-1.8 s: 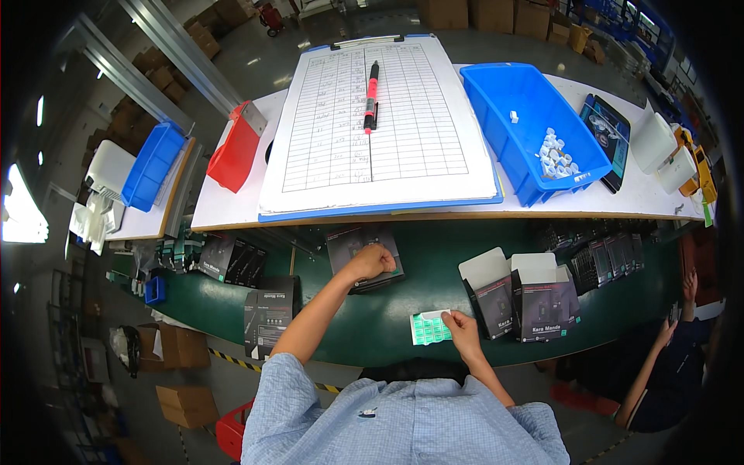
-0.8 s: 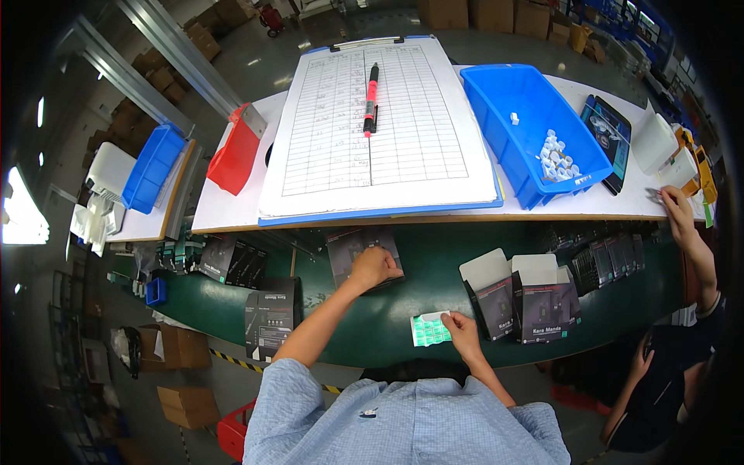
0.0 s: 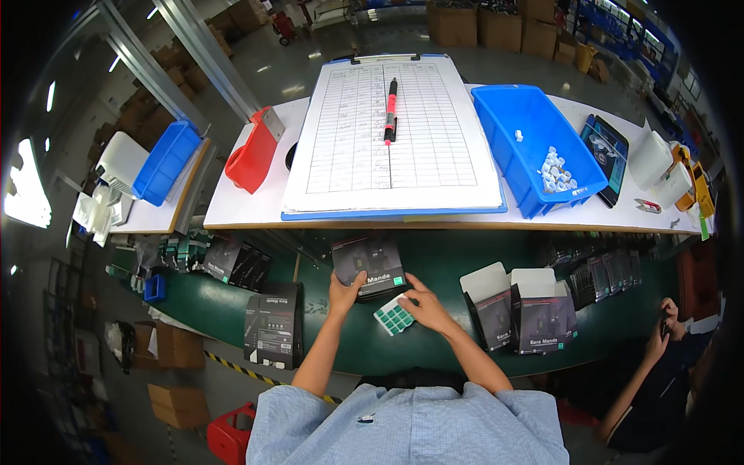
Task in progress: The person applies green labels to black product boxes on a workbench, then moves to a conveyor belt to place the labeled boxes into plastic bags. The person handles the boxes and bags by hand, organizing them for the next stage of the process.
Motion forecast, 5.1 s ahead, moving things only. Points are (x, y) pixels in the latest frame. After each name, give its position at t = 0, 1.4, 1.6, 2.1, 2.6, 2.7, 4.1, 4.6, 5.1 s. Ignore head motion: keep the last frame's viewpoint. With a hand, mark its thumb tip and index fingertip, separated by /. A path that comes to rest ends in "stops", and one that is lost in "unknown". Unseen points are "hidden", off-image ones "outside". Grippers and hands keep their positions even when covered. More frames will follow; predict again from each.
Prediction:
green label sheet: (395, 315) (381, 341) (399, 334) (421, 341) (413, 337) (415, 337) (438, 335) stops
large black product box: (369, 266) (329, 326) stops
left hand: (366, 275)/(346, 266) (373, 338)/(367, 322) (385, 336)/(384, 324) (403, 335)/(401, 323) (396, 331)/(394, 325) (397, 330)/(394, 325) (394, 283)/(394, 280) stops
right hand: (401, 303)/(401, 300) (390, 325)/(390, 330) (411, 322)/(410, 324) (433, 331)/(430, 329) (425, 330)/(425, 324) (425, 330)/(425, 324) (448, 328)/(448, 329) stops

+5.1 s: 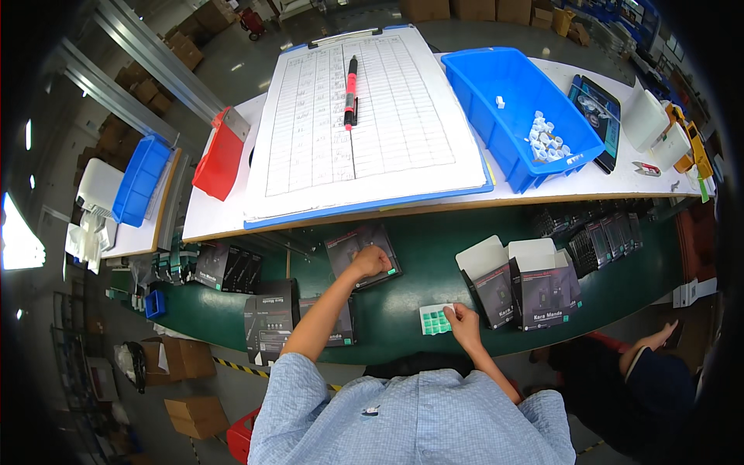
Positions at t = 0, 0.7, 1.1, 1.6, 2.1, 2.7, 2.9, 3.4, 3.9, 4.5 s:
green label sheet: (437, 319) (605, 413) (617, 415) (615, 428) (621, 438) (594, 376) (614, 384) (620, 436) (637, 440) (494, 349)
left hand: (387, 269)/(387, 267) (378, 262)/(372, 252) (373, 259)/(368, 250) (370, 257)/(373, 252) (374, 251)/(372, 248) (439, 304)/(445, 296) (435, 320)/(439, 313) (453, 348)/(463, 340) (470, 365)/(477, 356) (478, 329)/(491, 330)
right hand: (446, 310)/(446, 311) (614, 408)/(617, 407) (628, 413)/(627, 415) (625, 425)/(623, 428) (631, 436)/(631, 440) (606, 372)/(603, 371) (624, 382)/(621, 383) (628, 432)/(627, 432) (636, 452)/(638, 444) (512, 345)/(509, 345)

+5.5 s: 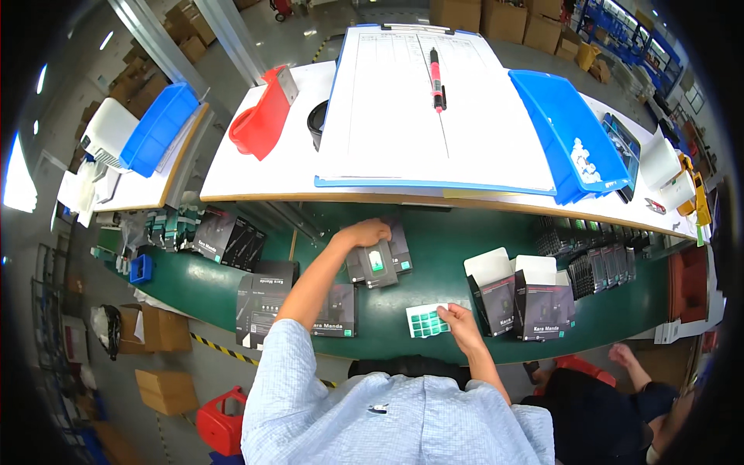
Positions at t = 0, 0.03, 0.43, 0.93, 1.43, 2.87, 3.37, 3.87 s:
green label sheet: (428, 320) (427, 318) (428, 305) (426, 307) (423, 307) (422, 302) (439, 309) hidden
small black package with green window: (377, 262) (379, 260) (383, 247) stops
left hand: (387, 235)/(388, 236) (390, 233)/(390, 233) (415, 304)/(413, 281) (414, 315)/(413, 305) (404, 309)/(404, 298) (402, 302)/(400, 298) (386, 265)/(387, 264) (385, 268)/(386, 267)
right hand: (441, 311)/(437, 313) (439, 308)/(435, 311) (442, 291)/(436, 296) (437, 309)/(437, 300) (432, 305)/(432, 303) (428, 299)/(428, 298) (446, 306)/(445, 306) unknown

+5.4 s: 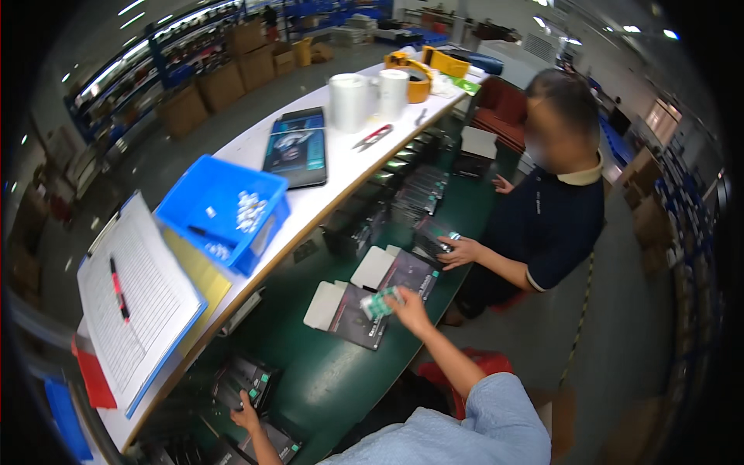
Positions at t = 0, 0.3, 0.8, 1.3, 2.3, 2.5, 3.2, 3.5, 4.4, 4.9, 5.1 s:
green label sheet: (380, 303) (448, 224) (441, 316) (492, 318) (520, 290) (523, 289) (529, 286) (531, 275) (604, 314) (630, 338) (636, 322)
small black package with green window: (245, 386) (241, 381) (375, 312) (498, 298) hidden hidden (536, 266) (542, 255) (610, 294) (633, 323) (639, 308)
left hand: (242, 392)/(227, 401) (227, 395)/(222, 403) (366, 331)/(354, 330) (451, 225)/(451, 208) (447, 184)/(442, 170) (444, 191)/(441, 172) (438, 192)/(435, 171) (460, 215)/(460, 208) (608, 288)/(606, 296) (630, 321)/(628, 325) (636, 304)/(634, 309)
right hand: (387, 299)/(389, 298) (452, 221)/(450, 222) (448, 304)/(435, 302) (497, 313)/(492, 314) (528, 284)/(526, 286) (528, 285)/(525, 286) (533, 284)/(531, 285) (536, 273)/(534, 275) (605, 310)/(602, 310) (622, 338)/(618, 342) (630, 317)/(628, 319)

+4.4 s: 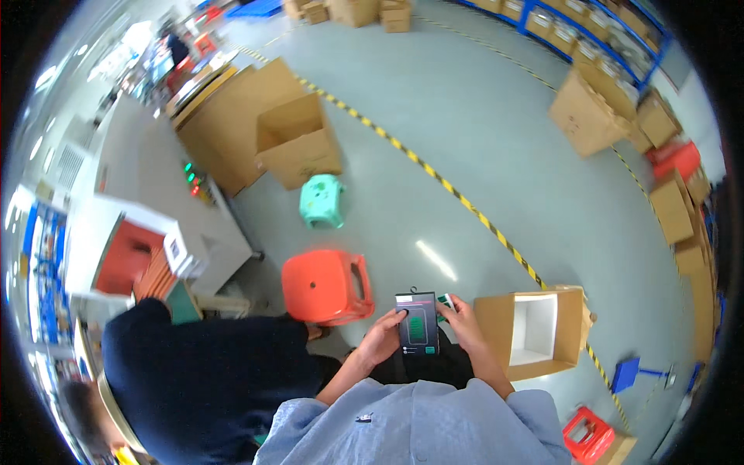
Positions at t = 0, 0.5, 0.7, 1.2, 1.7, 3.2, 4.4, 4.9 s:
green label sheet: (444, 306) (516, 241) (492, 181) (421, 86) (343, 61) (222, 35) (157, 64) hidden
small black package with green window: (416, 323) (489, 241) (468, 185) (444, 91) (357, 33) (236, 36) (166, 58) (145, 76)
left hand: (402, 311)/(415, 307) (487, 227)/(491, 231) (460, 166)/(466, 175) (408, 83)/(409, 85) (332, 60)/(333, 59) (221, 32)/(222, 33) (157, 61)/(157, 62) (144, 69)/(143, 71)
right hand: (438, 305)/(435, 302) (504, 261)/(503, 258) (476, 202)/(477, 199) (447, 93)/(447, 99) (365, 29)/(360, 33) (232, 34)/(231, 38) (162, 58)/(163, 60) (142, 76)/(141, 77)

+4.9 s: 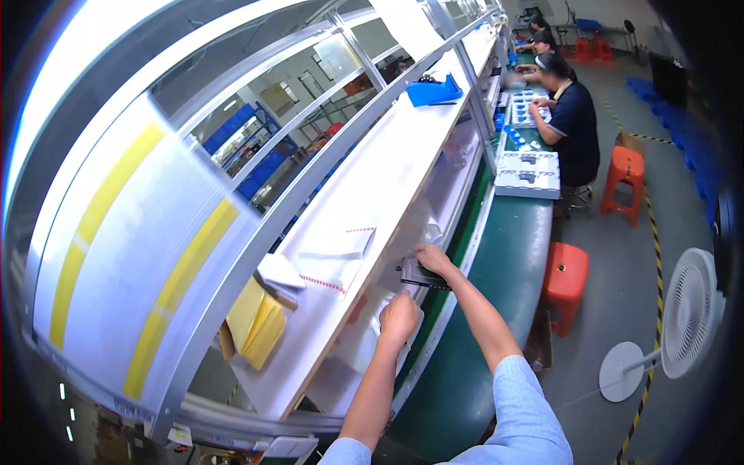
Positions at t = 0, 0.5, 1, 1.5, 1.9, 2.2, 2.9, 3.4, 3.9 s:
green label sheet: hidden hidden hidden outside hidden hidden hidden hidden (407, 306)
small black package with green window: (423, 273) (398, 269) (424, 255) (492, 310) (557, 367) (532, 403) (513, 362) (425, 265) (412, 255)
clear plastic bag: (421, 227) (415, 231) hidden hidden hidden hidden (432, 230) (427, 218) (422, 206)
left hand: (408, 306)/(403, 303) (400, 276)/(391, 268) (391, 436)/(393, 423) outside (194, 447)/(194, 449) (190, 452)/(188, 452) outside/(250, 464) (439, 418)/(443, 403) (418, 269)/(410, 265)
right hand: (413, 259)/(412, 253) (397, 248)/(396, 249) (408, 240)/(408, 239) (489, 280)/(493, 288) (554, 353)/(551, 358) (524, 383)/(522, 390) (500, 342)/(497, 347) (414, 246)/(413, 241) (405, 232)/(405, 237)

